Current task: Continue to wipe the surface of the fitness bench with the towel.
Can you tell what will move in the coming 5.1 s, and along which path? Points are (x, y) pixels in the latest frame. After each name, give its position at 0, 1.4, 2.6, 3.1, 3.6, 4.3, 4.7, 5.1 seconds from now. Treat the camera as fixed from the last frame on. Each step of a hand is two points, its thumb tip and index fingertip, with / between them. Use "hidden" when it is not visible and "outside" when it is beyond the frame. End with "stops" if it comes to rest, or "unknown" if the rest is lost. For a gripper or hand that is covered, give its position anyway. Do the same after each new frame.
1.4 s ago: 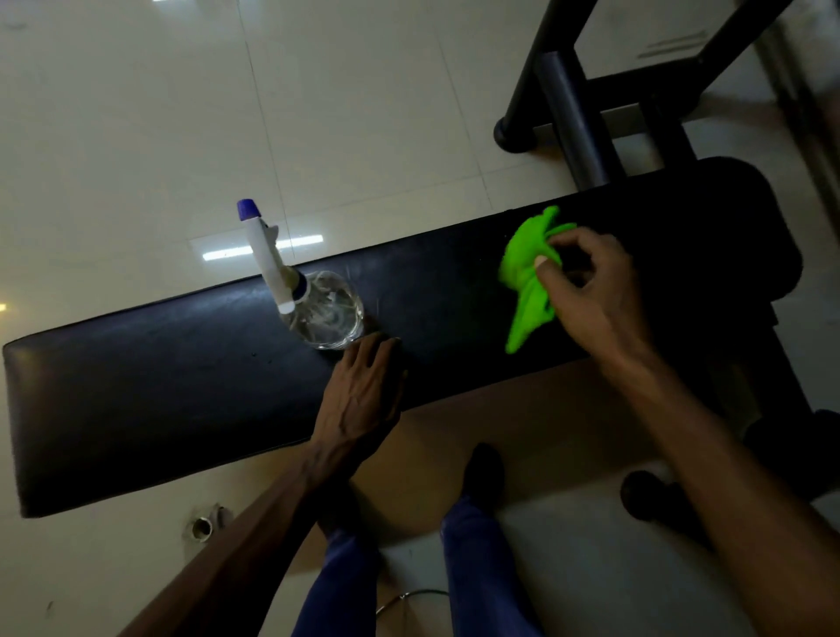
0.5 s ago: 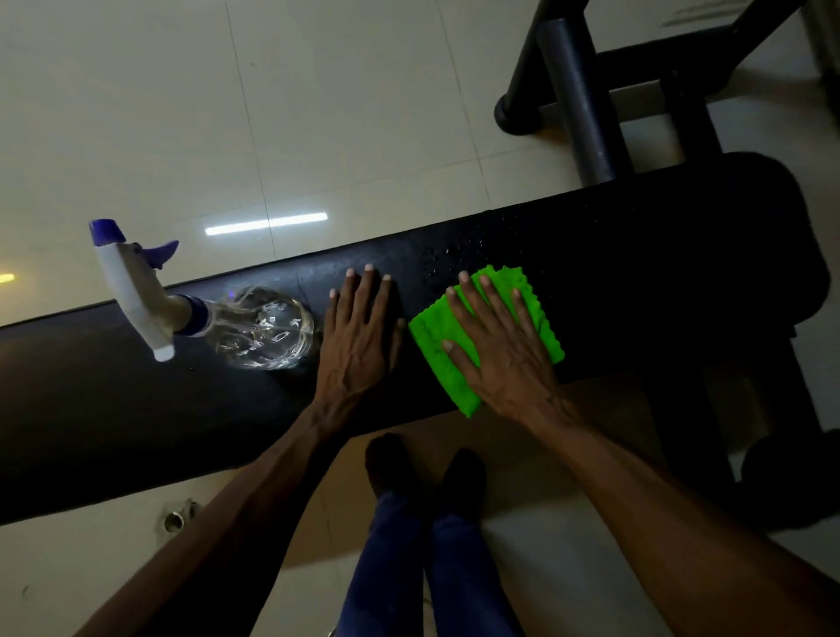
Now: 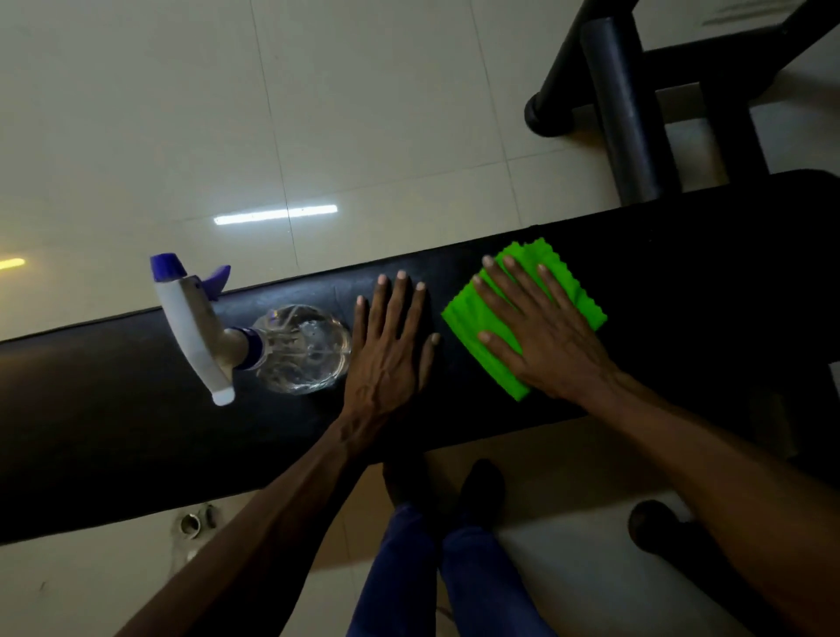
green towel: (522, 315) (546, 269) (719, 202) (764, 192) (820, 194) (836, 213) (839, 221) (838, 320)
left hand: (429, 334)/(414, 287) (471, 294)/(454, 251) (614, 262)/(594, 220) (660, 239)/(643, 195) (717, 239)/(714, 191) (733, 242)/(739, 194) (749, 243)/(765, 198) (758, 248)/(774, 202)
right hand: (483, 330)/(481, 275) (517, 280)/(505, 239) (701, 186)/(689, 191) (746, 183)/(730, 182) (822, 194)/(823, 171) (806, 207)/(814, 174) (834, 224)/outside (816, 326)/(817, 293)

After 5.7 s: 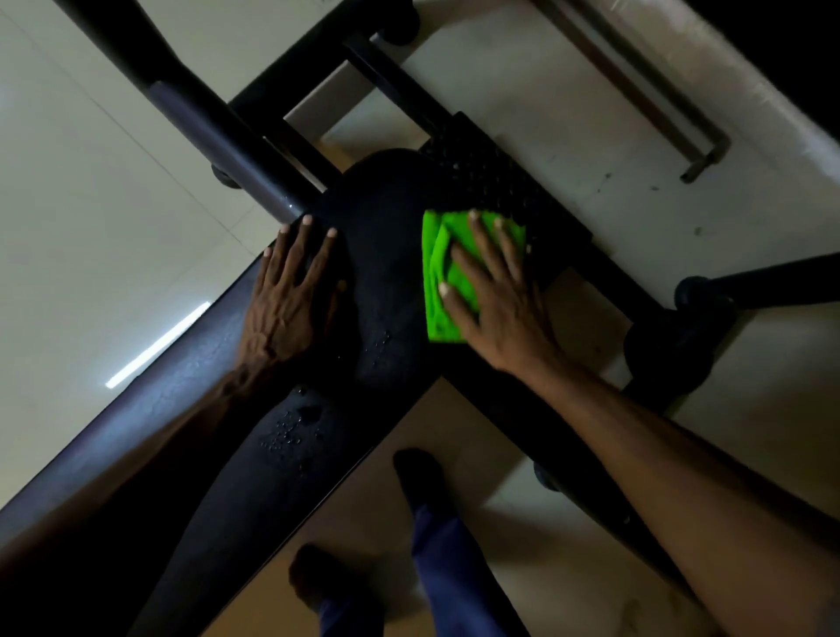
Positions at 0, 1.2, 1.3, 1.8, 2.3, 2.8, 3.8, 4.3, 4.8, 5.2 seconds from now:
green towel: (470, 273) (402, 278) (394, 322) (383, 349) (348, 393) (336, 412) (248, 509) (215, 520) (203, 547) outside
left hand: (340, 280)/(326, 228) (266, 370)/(246, 321) (266, 370)/(245, 319) (214, 396)/(190, 345) (198, 448)/(167, 401) (181, 481)/(154, 431) (135, 579)/(109, 527) (107, 587)/(86, 542) (179, 575)/(153, 575) outside
right hand: (444, 285)/(452, 244) (355, 300)/(357, 254) (360, 352)/(350, 311) (361, 386)/(343, 350) (324, 433)/(309, 394) (316, 455)/(299, 415) (216, 559)/(205, 509) (165, 564)/(166, 505) (234, 540)/(212, 501) outside/(96, 600)

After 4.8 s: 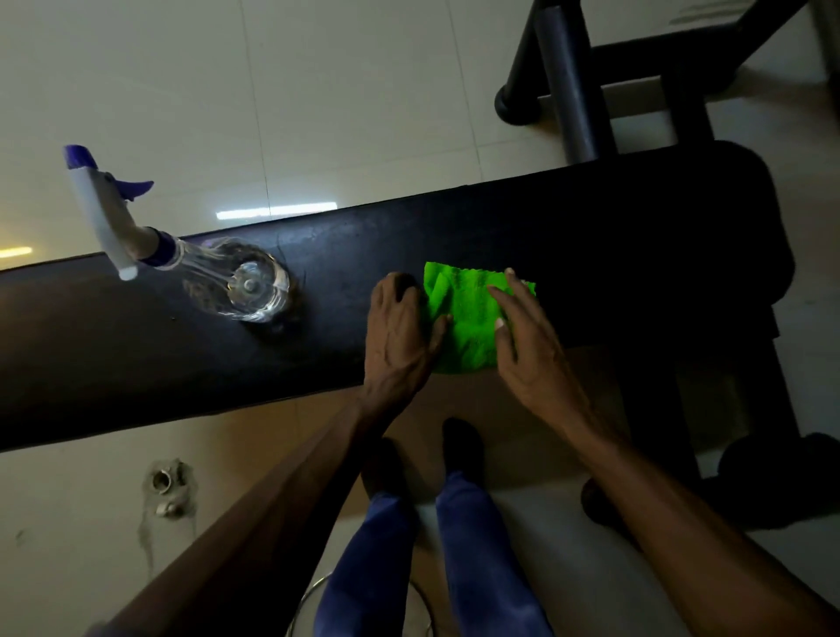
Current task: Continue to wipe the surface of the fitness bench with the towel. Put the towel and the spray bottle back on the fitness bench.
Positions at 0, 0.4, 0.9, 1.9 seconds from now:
green towel: (470, 315) (400, 313) (150, 355) (65, 327)
clear spray bottle with white and purple trigger: (197, 265) (197, 265) (197, 265) (310, 294)
left hand: (444, 321)/(419, 312) (378, 305)/(367, 314) (101, 347)/(112, 349) (36, 308)/(34, 313)
right hand: (501, 323)/(495, 290) (448, 314)/(447, 285) (217, 317)/(257, 244) (221, 336)/(316, 301)

